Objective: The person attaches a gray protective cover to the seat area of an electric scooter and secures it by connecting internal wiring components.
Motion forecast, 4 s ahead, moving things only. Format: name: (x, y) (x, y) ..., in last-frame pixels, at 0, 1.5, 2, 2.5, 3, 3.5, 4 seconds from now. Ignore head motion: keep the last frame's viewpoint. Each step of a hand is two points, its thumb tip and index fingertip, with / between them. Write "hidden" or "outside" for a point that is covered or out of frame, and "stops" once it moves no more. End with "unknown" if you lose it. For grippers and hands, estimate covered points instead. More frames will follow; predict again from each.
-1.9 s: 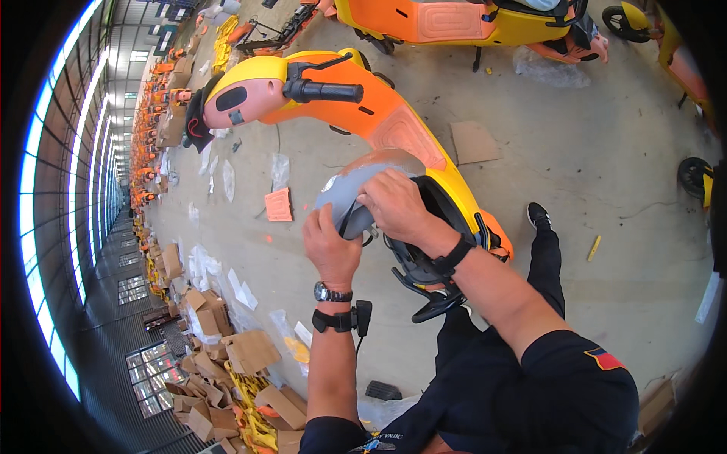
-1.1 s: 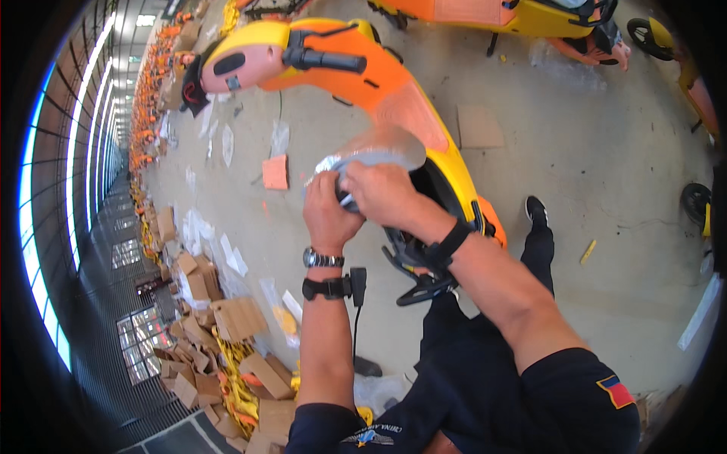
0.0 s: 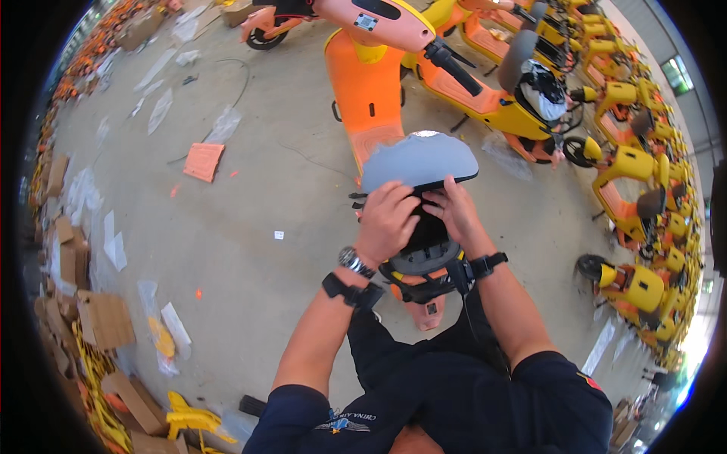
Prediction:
scooter seat with gray and silver cover: (418, 161) (422, 205) (422, 173) (424, 172) (424, 169) (424, 166) (420, 160)
left hand: (416, 218)/(418, 202) (405, 198)/(417, 180) (393, 173)/(409, 160) (399, 167)/(417, 155) (395, 160)/(415, 151) (391, 158)/(414, 149) (388, 151)/(409, 142)
right hand: (450, 176)/(438, 180) (424, 240)/(420, 244) (421, 203)/(416, 208) (416, 190)/(421, 202) (423, 184)/(426, 188) (414, 173)/(419, 187) (408, 168)/(418, 172)

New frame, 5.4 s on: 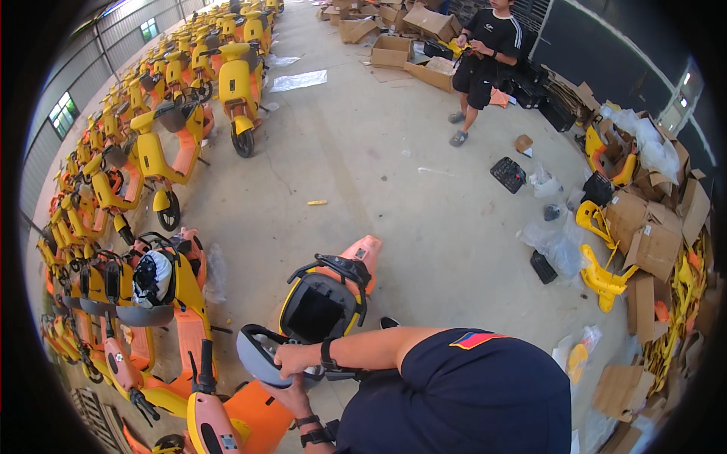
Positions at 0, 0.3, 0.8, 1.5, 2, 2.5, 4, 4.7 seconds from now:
scooter seat with gray and silver cover: (260, 356) (262, 355) (264, 355) (264, 355) (264, 362) (263, 362) (268, 366) (270, 368)
left hand: (298, 371)/(262, 374) (303, 372)/(262, 373) (304, 369)/(263, 372) (307, 369)/(264, 374) (308, 375)/(265, 379) (310, 374)/(267, 382) (300, 372)/(269, 383) (305, 375)/(275, 387)

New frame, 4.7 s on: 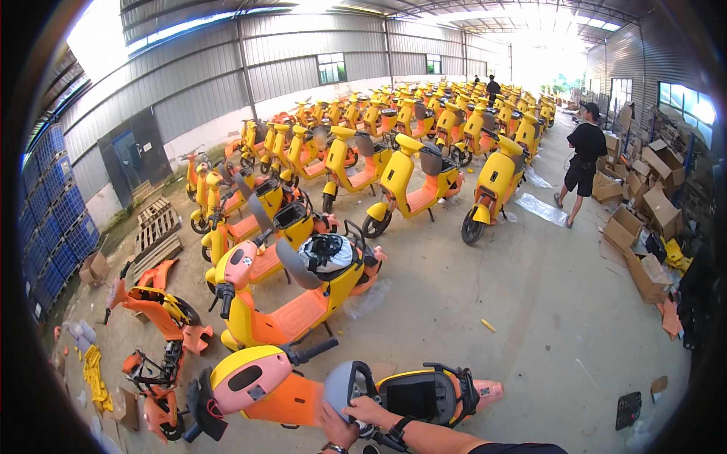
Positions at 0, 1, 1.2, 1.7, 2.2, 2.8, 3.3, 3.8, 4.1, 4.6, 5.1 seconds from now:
scooter seat with gray and silver cover: (343, 392) (339, 389) (347, 387) (333, 402) (347, 400) (372, 388) (372, 387) (370, 385) (372, 385) (363, 388) (362, 385)
left hand: (355, 420)/(327, 403) (363, 422)/(326, 402) (369, 423)/(331, 400) (361, 433)/(328, 410) (363, 422)/(332, 415) (371, 429)/(342, 419) (374, 426)/(347, 417) (373, 422)/(347, 417) (371, 421)/(348, 416) (359, 431)/(385, 430) (356, 424)/(372, 421)
right hand: (343, 410)/(356, 414) (344, 411)/(353, 416) (349, 410)/(358, 415) (343, 420)/(355, 424) (356, 415)/(362, 420) (383, 415)/(377, 413) (374, 415)/(369, 415) (367, 411)/(377, 411) (370, 405)/(377, 405) (361, 405)/(368, 404) (364, 402)/(373, 401)

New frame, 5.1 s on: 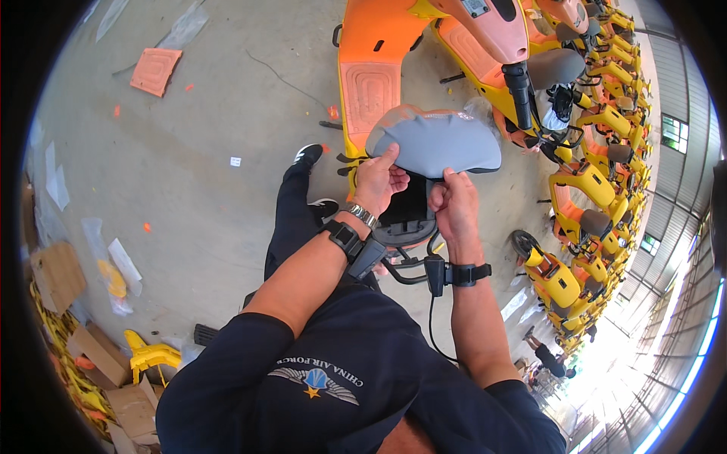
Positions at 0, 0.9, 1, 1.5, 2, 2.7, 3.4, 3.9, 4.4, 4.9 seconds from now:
scooter seat with gray and silver cover: (435, 140) (424, 169) (422, 169) (414, 174) (415, 176) (400, 180) (396, 183) (399, 195) stops
yellow and orange electric scooter: (371, 93) (371, 93) (371, 93) (371, 93) (371, 93) (371, 93) (371, 93) (386, 100) stops
left hand: (396, 144)/(401, 165) (388, 176)/(394, 200) (387, 172)/(394, 190) (378, 189)/(385, 201) (382, 196)/(386, 208) (368, 199)/(372, 220) (335, 85)/(332, 89) outside unknown
right hand: (450, 167)/(451, 180) (433, 216)/(426, 225) (432, 218)/(428, 226) (464, 217)/(459, 226) (459, 220)/(457, 229) (452, 229)/(446, 232) (435, 242)/(436, 250) (424, 272)/(424, 275) (423, 264)/(422, 268) (425, 259)/(425, 265)

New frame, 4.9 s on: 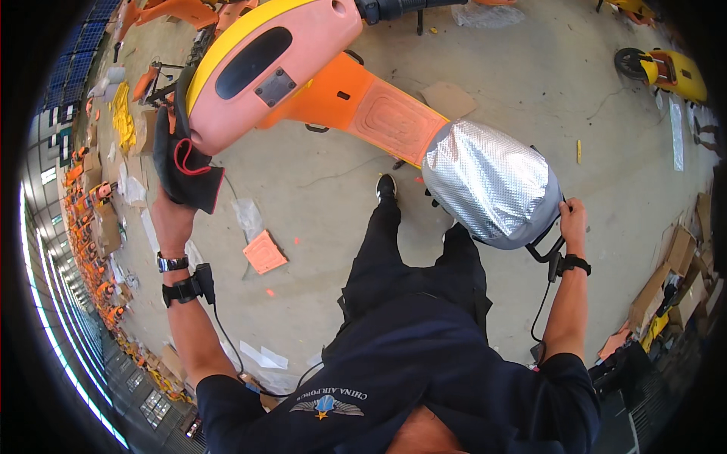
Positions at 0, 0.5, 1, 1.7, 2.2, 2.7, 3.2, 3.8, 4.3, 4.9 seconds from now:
scooter seat with gray and silver cover: (491, 184) (493, 188) (498, 200) (501, 207) (488, 199) (480, 186) (482, 185) (465, 178) (453, 172) (423, 183)
yellow and orange electric scooter: (398, 123) (397, 134) (406, 152) (409, 176) (404, 180) (407, 182) (405, 200) (425, 180) stops
left hand: (199, 191)/(176, 171) (220, 215)/(194, 196) (221, 244)/(197, 225) (265, 308)/(238, 293) (379, 286)/(346, 285) (381, 313)/(367, 305) (492, 252)/(498, 246) (468, 261)/(475, 246) (466, 261)/(452, 264) (454, 257)/(439, 259)
right hand: (564, 205)/(568, 209) (562, 201)/(567, 204) (566, 204)/(570, 207) (567, 200)/(572, 202) (554, 198)/(560, 199) (552, 200)/(554, 195) (555, 204)/(562, 202) (533, 197)/(543, 198) (499, 187)/(489, 176) (465, 236)/(454, 246)

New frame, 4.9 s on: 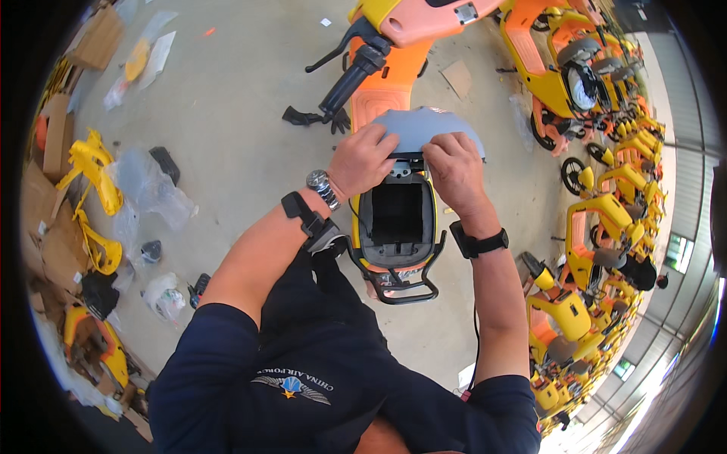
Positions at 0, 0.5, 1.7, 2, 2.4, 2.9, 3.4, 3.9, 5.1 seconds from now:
scooter seat with gray and silver cover: (423, 131) (424, 127) (421, 126) (422, 134) (424, 140) (435, 142) (454, 155) (457, 156) (436, 154)
left hand: (391, 162)/(398, 141) (397, 151)/(399, 148) (382, 136)/(376, 125) (377, 144)/(370, 139) (382, 160)/(373, 157) (385, 155)/(382, 149) (411, 157)/(445, 137) (419, 170)/(450, 146) (422, 178)/(432, 137)
right hand: (433, 162)/(427, 150) (432, 159)/(432, 134) (399, 143)/(394, 149) (399, 149)/(393, 154) (396, 158)/(391, 163) (456, 149)/(443, 160) (459, 165)/(452, 174) (465, 173)/(456, 179) (464, 174)/(465, 176)

